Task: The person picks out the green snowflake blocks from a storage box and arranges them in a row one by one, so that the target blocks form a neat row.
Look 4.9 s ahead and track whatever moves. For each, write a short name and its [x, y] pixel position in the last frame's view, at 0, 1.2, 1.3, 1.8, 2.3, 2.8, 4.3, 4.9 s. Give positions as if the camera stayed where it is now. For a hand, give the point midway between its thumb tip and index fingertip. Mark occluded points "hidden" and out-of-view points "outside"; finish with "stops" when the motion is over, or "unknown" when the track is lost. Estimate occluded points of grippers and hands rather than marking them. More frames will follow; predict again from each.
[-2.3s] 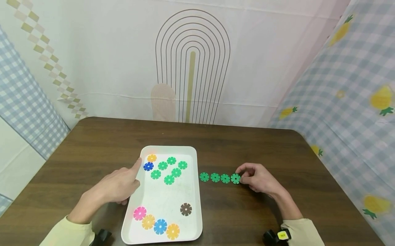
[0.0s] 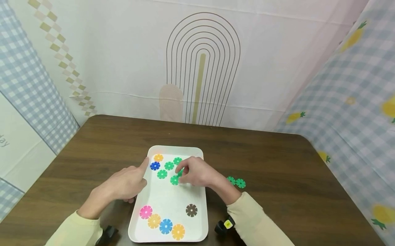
green snowflake block: [175, 180] [175, 181] [175, 181] [174, 182] [174, 179] [181, 174] [243, 177] [251, 182]
right hand: [179, 178] [178, 180] [178, 181] [177, 182] [177, 178] [184, 173] [246, 177] [254, 180]

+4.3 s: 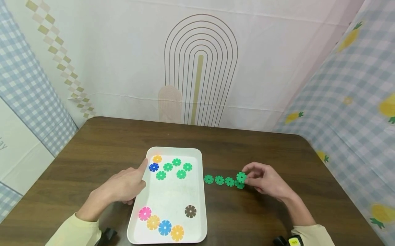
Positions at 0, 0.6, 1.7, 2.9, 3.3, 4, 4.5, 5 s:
green snowflake block: [241, 177] [249, 182] stops
right hand: [244, 177] [252, 181] [253, 183] [212, 168] [196, 168] [187, 170] [184, 172] [183, 175]

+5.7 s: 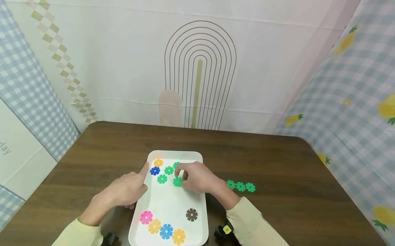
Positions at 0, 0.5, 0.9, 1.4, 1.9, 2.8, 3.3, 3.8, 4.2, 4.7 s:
green snowflake block: [178, 182] [181, 175] [191, 174] [216, 174] [247, 176] [261, 186] stops
right hand: [181, 180] [184, 174] [196, 173] [219, 173] [250, 176] [265, 184] [265, 185] [265, 186] [262, 178] [215, 169]

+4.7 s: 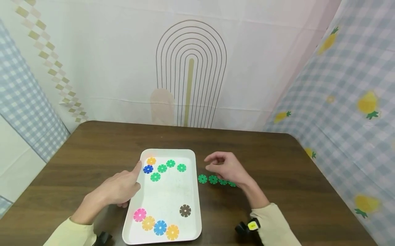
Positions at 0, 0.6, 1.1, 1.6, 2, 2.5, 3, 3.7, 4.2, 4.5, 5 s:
green snowflake block: [181, 167] [181, 167] [181, 167] [182, 167] [182, 168] [182, 168] [183, 169] [188, 165] [201, 166] [209, 166] [230, 167]
right hand: [208, 165] [187, 164] [185, 165] [184, 166] [184, 167] [184, 168] [185, 168] [192, 165] [203, 166] [212, 166] [233, 166]

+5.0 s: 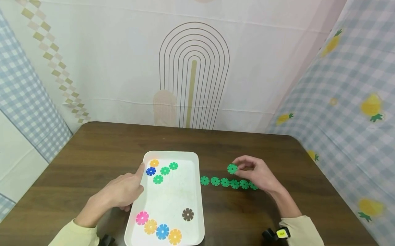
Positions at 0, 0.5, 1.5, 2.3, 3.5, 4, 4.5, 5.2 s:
green snowflake block: [232, 169] [252, 174] [263, 183] [263, 184] hidden [262, 185] stops
right hand: [236, 168] [256, 173] [267, 182] [267, 183] [216, 157] [179, 161] [163, 172] [160, 180]

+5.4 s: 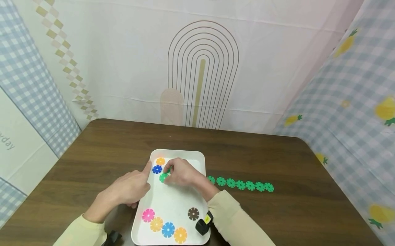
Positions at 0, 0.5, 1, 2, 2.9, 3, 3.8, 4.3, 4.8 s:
green snowflake block: [164, 178] [163, 180] [162, 180] [171, 171] [200, 171] [204, 172] [220, 174] [233, 173] [248, 175]
right hand: [166, 178] [166, 179] [164, 180] [174, 170] [203, 170] [206, 171] [223, 173] [236, 172] [251, 174]

